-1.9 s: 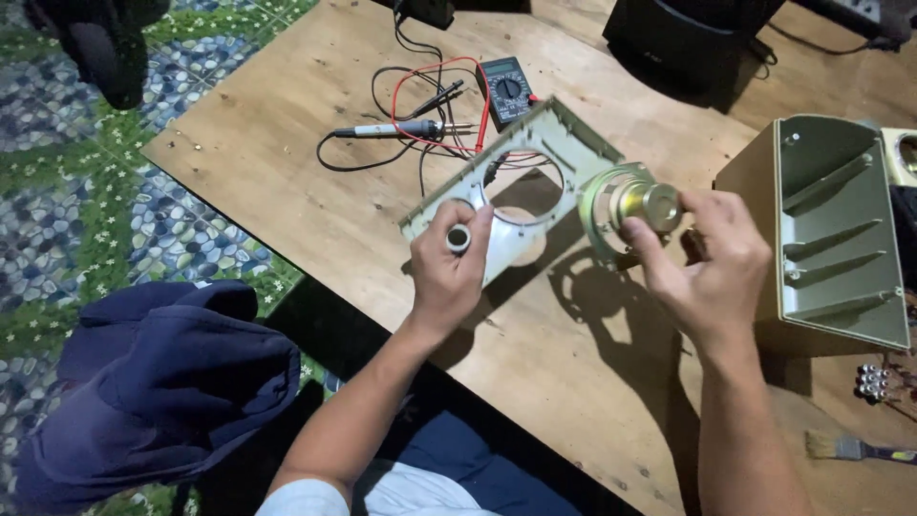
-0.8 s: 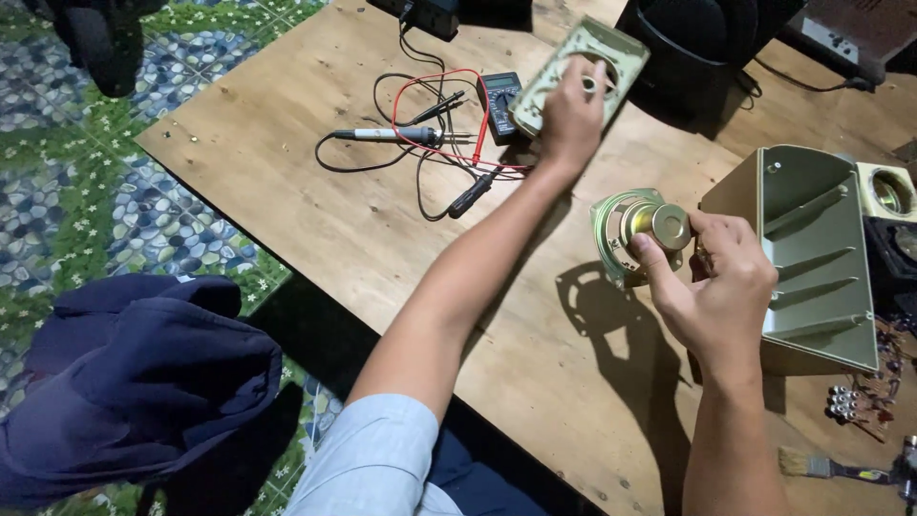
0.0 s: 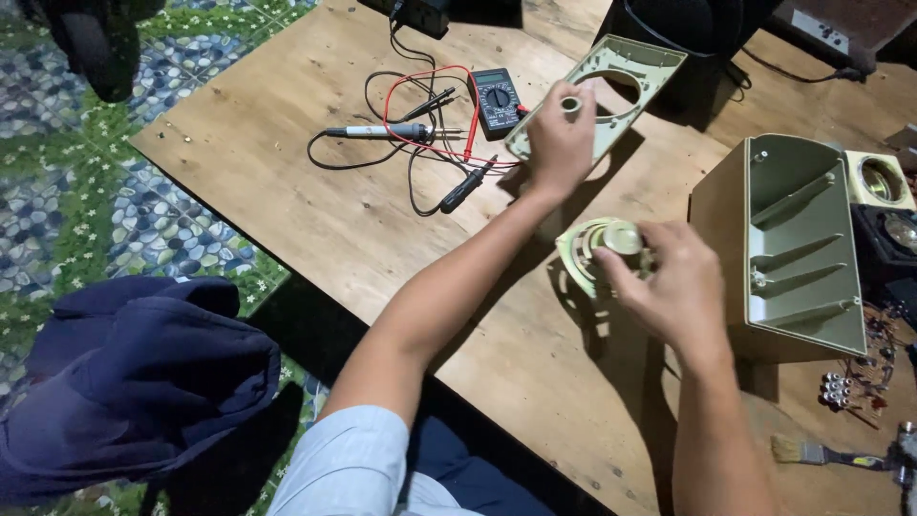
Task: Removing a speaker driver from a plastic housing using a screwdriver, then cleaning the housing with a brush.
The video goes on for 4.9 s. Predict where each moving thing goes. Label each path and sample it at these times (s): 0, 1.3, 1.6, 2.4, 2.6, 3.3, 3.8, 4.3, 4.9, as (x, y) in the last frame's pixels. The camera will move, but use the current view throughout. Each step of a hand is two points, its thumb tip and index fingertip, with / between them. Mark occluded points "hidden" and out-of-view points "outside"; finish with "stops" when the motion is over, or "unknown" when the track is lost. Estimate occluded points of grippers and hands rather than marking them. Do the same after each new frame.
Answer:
olive plastic speaker front panel with round hole and tube: (599, 103) (521, 325) (521, 328) (538, 335) (548, 336) (545, 326) stops
brass-coloured metal speaker driver: (602, 251) (551, 250) stops
small paintbrush with dark handle: (832, 456) (832, 456) (832, 456) (832, 456) (832, 456) (779, 426) (679, 352) (673, 324) (668, 323)
left hand: (590, 91)/(591, 108) (491, 362)/(465, 391) (497, 364)/(468, 394) (513, 378)/(482, 406) (523, 371)/(494, 398) (530, 371)/(503, 391) stops
right hand: (595, 253)/(631, 231) (623, 290)/(627, 264) (631, 350)/(631, 306) outside outside (790, 438)/(807, 437) (684, 344)/(674, 345) (674, 325)/(666, 319) (667, 330)/(660, 318)

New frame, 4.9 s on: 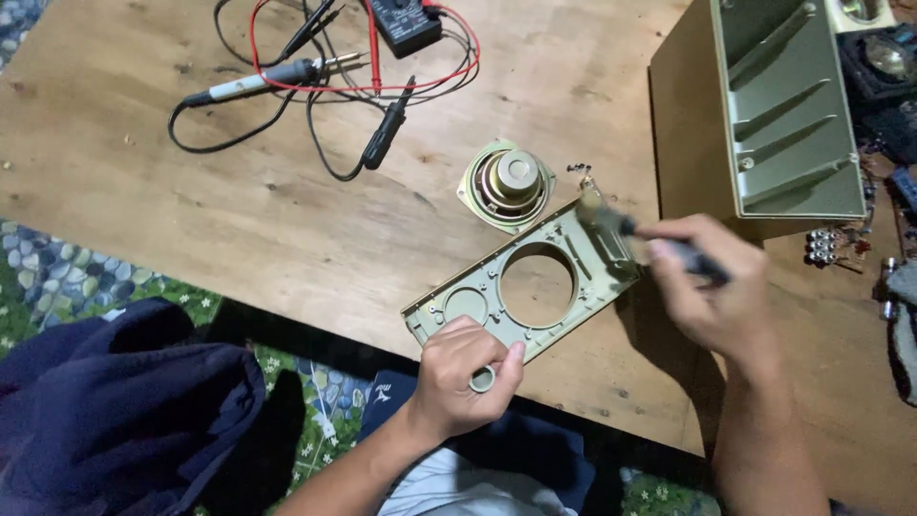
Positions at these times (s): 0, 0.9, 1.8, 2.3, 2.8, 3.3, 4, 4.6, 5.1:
small paintbrush with dark handle: (655, 244) (671, 267) (675, 264) (685, 301) (659, 285) (660, 284) (599, 273) (607, 261) (616, 332)
right hand: (655, 251)/(644, 238) (657, 256)/(644, 272) (672, 262)/(662, 248) (676, 271)/(653, 309) (648, 270)/(630, 279) (655, 268)/(637, 274) (573, 280)/(574, 271) (593, 256)/(595, 250) (589, 324)/(600, 327)

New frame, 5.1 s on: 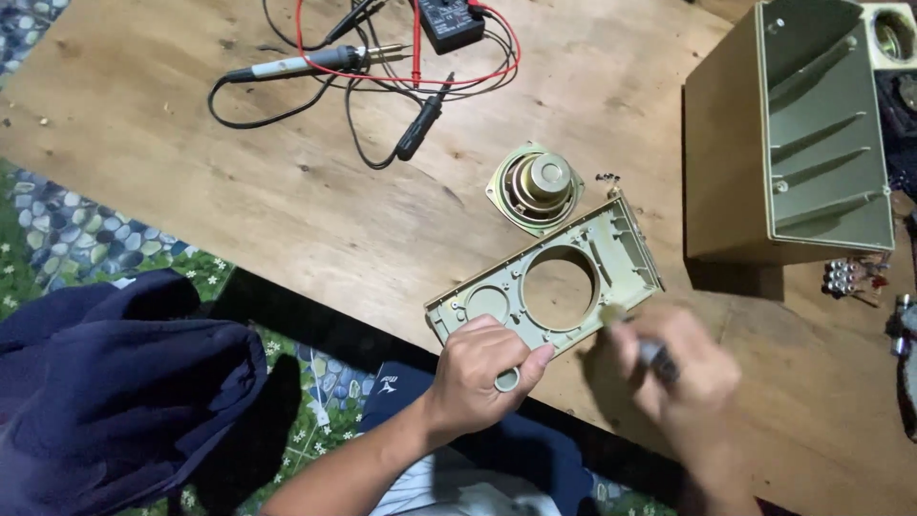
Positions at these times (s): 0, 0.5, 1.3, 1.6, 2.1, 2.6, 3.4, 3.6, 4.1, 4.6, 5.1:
olive plastic speaker front panel with round hole and tube: (543, 294) (544, 294) (547, 336) (596, 338) (634, 360) (637, 361) (639, 360) (640, 360) (629, 362) (626, 346) (621, 335)
small paintbrush with dark handle: (642, 341) (652, 365) (675, 354) (772, 412) (790, 454) (756, 336) (711, 279) (739, 337) (761, 357) (758, 377) (681, 332)
left hand: (548, 351)/(506, 379) (551, 355)/(513, 379) (595, 474)/(541, 462) (699, 468)/(658, 467) (750, 507)/(734, 484) (744, 501)/(703, 487) (748, 498)/(711, 486) (750, 499)/(731, 479) (747, 499)/(726, 479) (713, 481)/(709, 476) (707, 468)/(680, 464)
right hand: (617, 331)/(626, 335) (641, 355)/(631, 360) (677, 338)/(667, 348) (805, 406)/(777, 409) (803, 449)/(806, 445) (754, 315)/(748, 322) (704, 261)/(705, 270) (729, 321)/(727, 331) (754, 336)/(740, 357) (758, 346)/(743, 365) (678, 326)/(670, 323)

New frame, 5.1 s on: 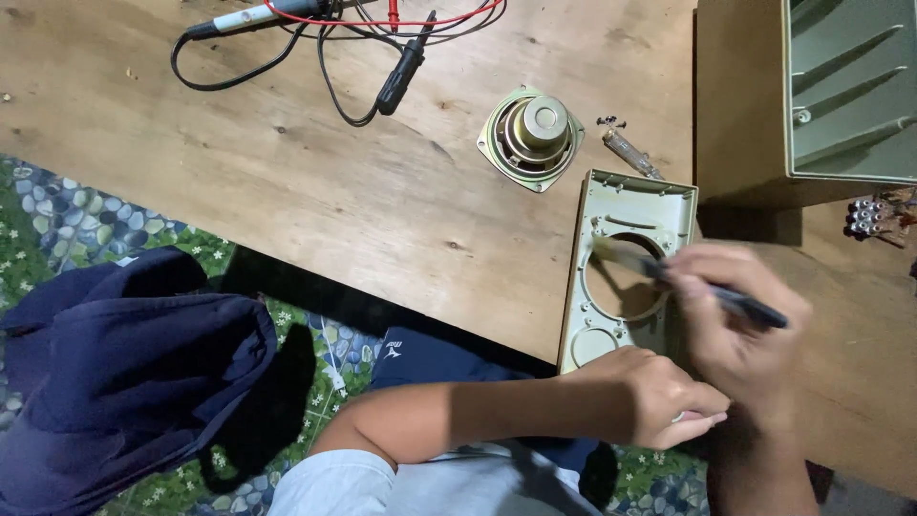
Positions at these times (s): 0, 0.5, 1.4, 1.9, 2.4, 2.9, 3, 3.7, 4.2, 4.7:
olive plastic speaker front panel with round hole and tube: (625, 290) (621, 292) (641, 307) (650, 311) (632, 304) (632, 259) (629, 259) (622, 259) (636, 263) (638, 280)
small paintbrush with dark handle: (688, 282) (665, 288) (678, 295) (707, 290) (706, 327) (833, 408) (813, 405) (778, 400) (776, 404) (740, 349)
left hand: (714, 420)/(686, 417) (711, 414)/(677, 420) (742, 434)/(677, 428) (749, 439)/(689, 435) (735, 422)/(683, 425) (784, 367)/(737, 360) (783, 357)/(735, 348) (740, 380)/(703, 347) (787, 352)/(736, 350) (757, 363)/(755, 348)
right hand: (685, 276)/(676, 273) (656, 260)/(644, 291) (673, 267)/(655, 301) (709, 257)/(679, 293) (702, 287)/(668, 327) (871, 369)/(804, 379) (828, 367)/(783, 374) (790, 372)/(751, 377) (790, 389)/(762, 380) (713, 346)/(720, 331)

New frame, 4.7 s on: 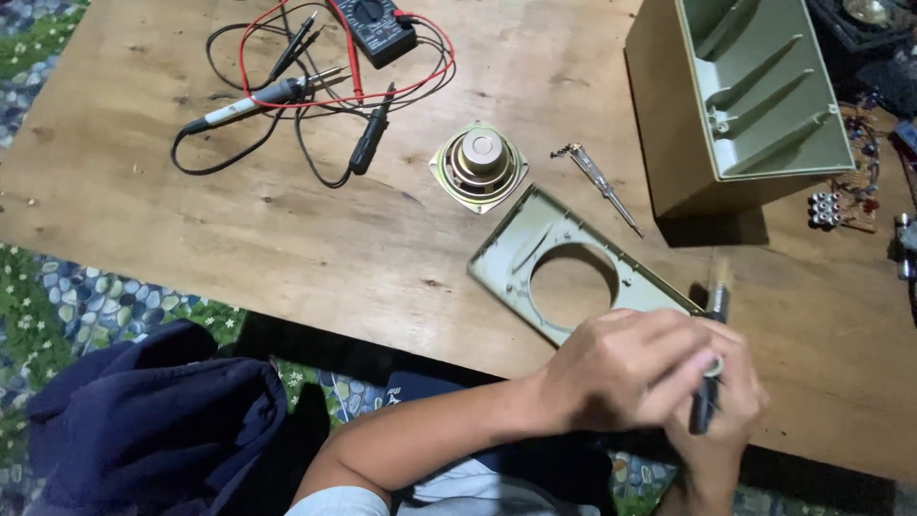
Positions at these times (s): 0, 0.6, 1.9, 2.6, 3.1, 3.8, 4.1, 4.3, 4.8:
olive plastic speaker front panel with round hole and tube: (587, 295) (477, 313) (480, 307) (480, 308) (481, 307) (477, 304) (475, 309) (475, 308) (472, 298)
small paintbrush with dark handle: (711, 351) (626, 310) (667, 332) (685, 318) (686, 332) (662, 320) (667, 323) (661, 322) (658, 331)
left hand: (703, 359)/(703, 345) (616, 316)/(600, 274) (598, 279)/(591, 289) (597, 283)/(593, 292) (558, 265)/(571, 246) (531, 257)/(534, 269) (532, 280)/(512, 248) (537, 345)/(496, 262) (537, 348)/(486, 303)
right hand: (685, 351)/(689, 336) (589, 318)/(614, 289) (656, 306)/(639, 338) (690, 309)/(668, 325) (691, 308)/(670, 335) (657, 301)/(638, 329) (663, 295)/(650, 335) (661, 294)/(629, 326) (656, 301)/(627, 339)

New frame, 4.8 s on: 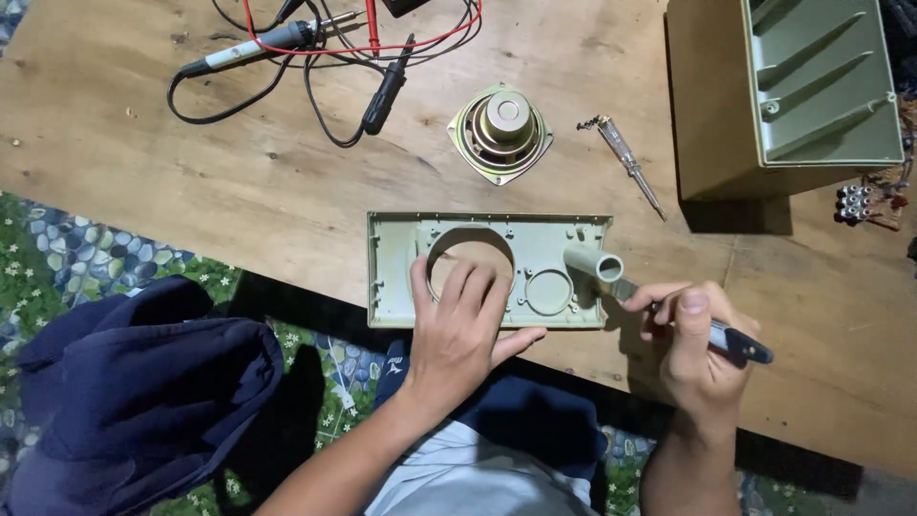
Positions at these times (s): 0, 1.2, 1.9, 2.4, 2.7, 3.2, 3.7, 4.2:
olive plastic speaker front panel with round hole and tube: (487, 271) (488, 267) (492, 262) (498, 266) (534, 283) (560, 259) (558, 264) (556, 256)
small paintbrush with dark handle: (683, 318) (672, 326) (575, 294) (566, 303) (571, 347) (586, 354) (606, 367) (567, 383)
left hand: (551, 327)/(502, 278) (391, 270)/(357, 247) (380, 255)/(375, 237) (398, 284)/(363, 254) (415, 292)/(414, 250) (437, 306)/(436, 256) (430, 317)/(433, 264) (435, 311)/(429, 257)
right hand: (686, 288)/(648, 324) (678, 297)/(651, 331) (568, 274)/(554, 311) (561, 289)/(543, 289) (571, 336)/(562, 359) (589, 349)/(577, 365) (615, 391)/(594, 382) (597, 394)/(571, 404)

